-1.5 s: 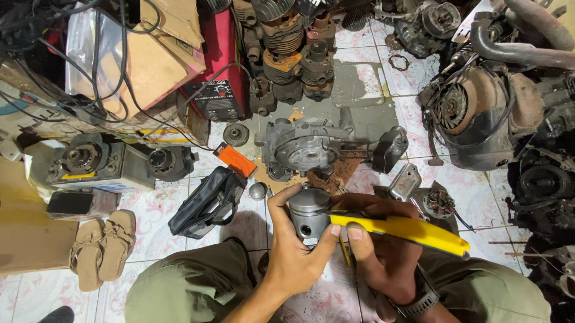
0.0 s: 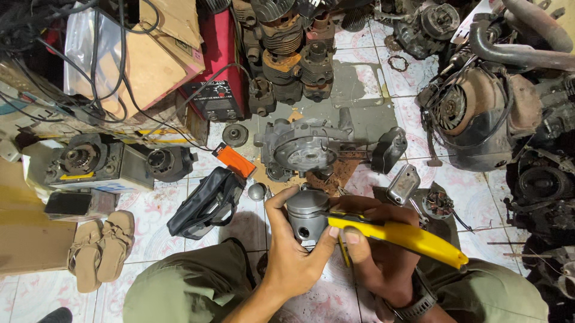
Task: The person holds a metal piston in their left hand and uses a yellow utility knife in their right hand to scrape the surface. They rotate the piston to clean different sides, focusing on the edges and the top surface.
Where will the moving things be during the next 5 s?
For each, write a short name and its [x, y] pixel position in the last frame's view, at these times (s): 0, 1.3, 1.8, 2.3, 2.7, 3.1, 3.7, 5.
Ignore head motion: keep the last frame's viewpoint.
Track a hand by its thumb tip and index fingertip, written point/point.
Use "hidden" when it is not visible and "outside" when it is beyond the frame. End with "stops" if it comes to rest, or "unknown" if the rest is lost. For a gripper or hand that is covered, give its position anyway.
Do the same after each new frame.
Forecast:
metal piston: [308, 215] [282, 224] [265, 225] [261, 225] [262, 225] [267, 224] [274, 223] [329, 228]
yellow utility knife: [400, 236] [369, 236] [348, 233] [346, 232] [347, 232] [347, 235] [355, 232] [432, 247]
left hand: [331, 228]/[297, 190] [305, 236]/[270, 200] [287, 236]/[253, 201] [282, 236]/[249, 202] [283, 236]/[250, 202] [287, 234]/[254, 200] [293, 234]/[261, 199] [347, 244]/[316, 206]
right hand: [350, 235]/[371, 218] [323, 236]/[343, 218] [304, 236]/[323, 215] [302, 233]/[320, 215] [302, 235]/[321, 216] [304, 236]/[322, 217] [311, 233]/[331, 215] [383, 243]/[406, 229]

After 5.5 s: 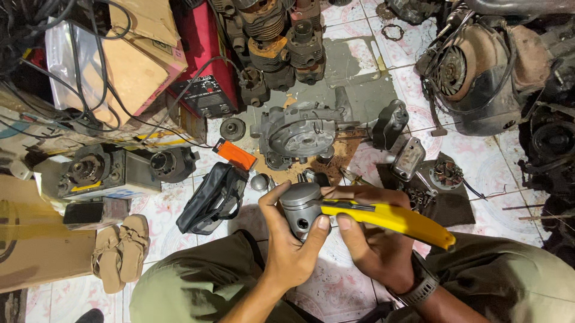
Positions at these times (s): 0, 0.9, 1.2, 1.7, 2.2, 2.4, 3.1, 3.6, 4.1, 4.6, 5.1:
metal piston: [302, 208] [274, 201] [281, 206] [275, 202] [274, 203] [276, 196] [280, 186] [281, 191] [288, 194] [291, 197] [293, 198]
yellow utility knife: [389, 217] [319, 204] [317, 205] [309, 206] [310, 204] [310, 185] [322, 165] [326, 202] [368, 189] [368, 179] [368, 184]
left hand: [322, 222]/[291, 187] [283, 203]/[260, 186] [270, 198]/[263, 185] [266, 195]/[260, 186] [278, 196]/[261, 187] [277, 191]/[264, 182] [259, 176]/[263, 163] [253, 176]/[274, 162] [259, 178]/[283, 164] [259, 179]/[286, 163] [263, 183]/[292, 168]
right hand: [345, 221]/[363, 200] [319, 183]/[308, 177] [316, 190]/[304, 185] [304, 196]/[299, 194] [301, 207]/[301, 203] [304, 198]/[302, 198] [319, 186]/[309, 171] [336, 183]/[314, 176] [335, 195]/[330, 173] [335, 189]/[337, 172] [335, 193]/[331, 176]

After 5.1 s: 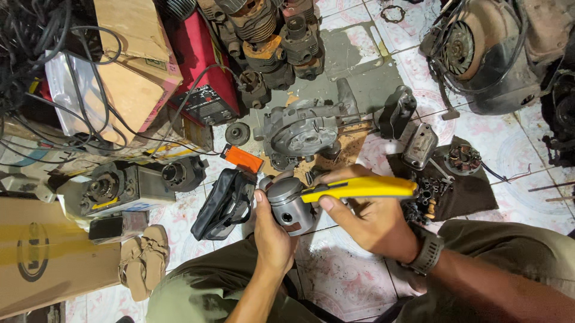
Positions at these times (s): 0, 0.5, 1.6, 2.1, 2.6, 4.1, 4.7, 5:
yellow utility knife: [360, 188] [364, 186] [361, 190] [355, 194] [357, 195] [355, 201] [353, 199] [356, 197]
left hand: [257, 193]/[287, 174] [252, 196]/[285, 174] [253, 198]/[285, 178] [252, 197]/[284, 178] [253, 200]/[286, 178] [257, 203]/[280, 179] [256, 203]/[275, 181] [258, 204]/[275, 182]
right hand: [327, 200]/[322, 183] [328, 198]/[321, 183] [324, 199]/[315, 194] [321, 204]/[316, 190] [318, 206]/[313, 195] [316, 209]/[313, 190] stops

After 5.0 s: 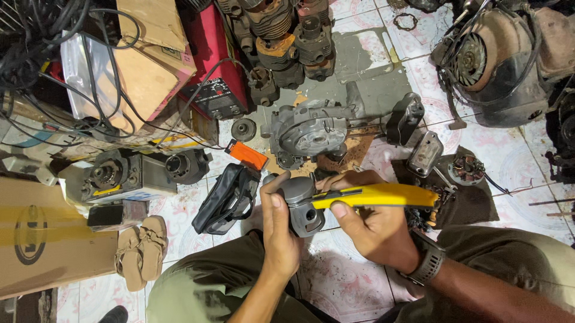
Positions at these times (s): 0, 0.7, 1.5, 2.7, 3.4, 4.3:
yellow utility knife: [376, 196] [385, 197] [384, 210] [387, 207] [388, 205] [414, 217]
left hand: [275, 198]/[291, 177] [274, 201]/[289, 179] [269, 204]/[292, 174] [270, 204]/[285, 180] [292, 221]/[285, 179] [313, 234]/[294, 179]
right hand: [336, 204]/[328, 186] [341, 204]/[335, 190] [338, 216]/[345, 194] [340, 214]/[349, 192] [340, 211]/[349, 188] [357, 224]/[362, 202]

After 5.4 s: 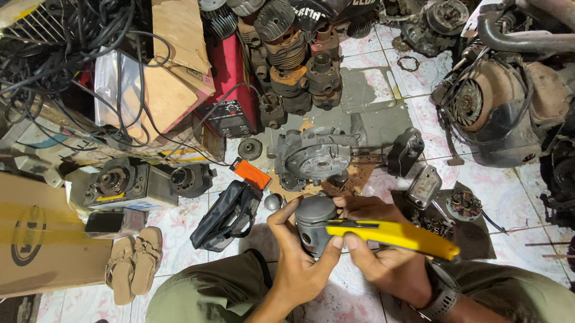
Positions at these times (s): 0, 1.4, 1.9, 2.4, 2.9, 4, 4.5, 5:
yellow utility knife: [394, 234] [402, 235] [407, 235] [405, 231] [394, 229] [398, 225] [406, 228] [405, 215]
left hand: [335, 241]/[299, 207] [336, 237]/[296, 191] [338, 237]/[299, 196] [334, 236]/[304, 193] [336, 234]/[306, 196] stops
right hand: [349, 236]/[350, 212] [355, 236]/[366, 213] [361, 236]/[368, 215] [356, 234]/[366, 208] [348, 230]/[348, 208] [351, 226]/[359, 205] [357, 228]/[363, 210] [362, 218]/[365, 200]

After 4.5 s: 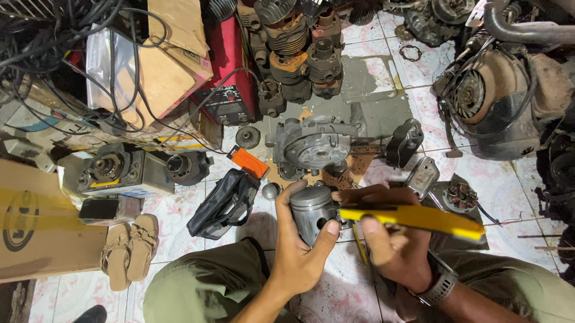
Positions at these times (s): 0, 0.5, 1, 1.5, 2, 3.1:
yellow utility knife: [412, 218] [411, 204] [412, 209] [409, 210] [410, 215] [412, 216]

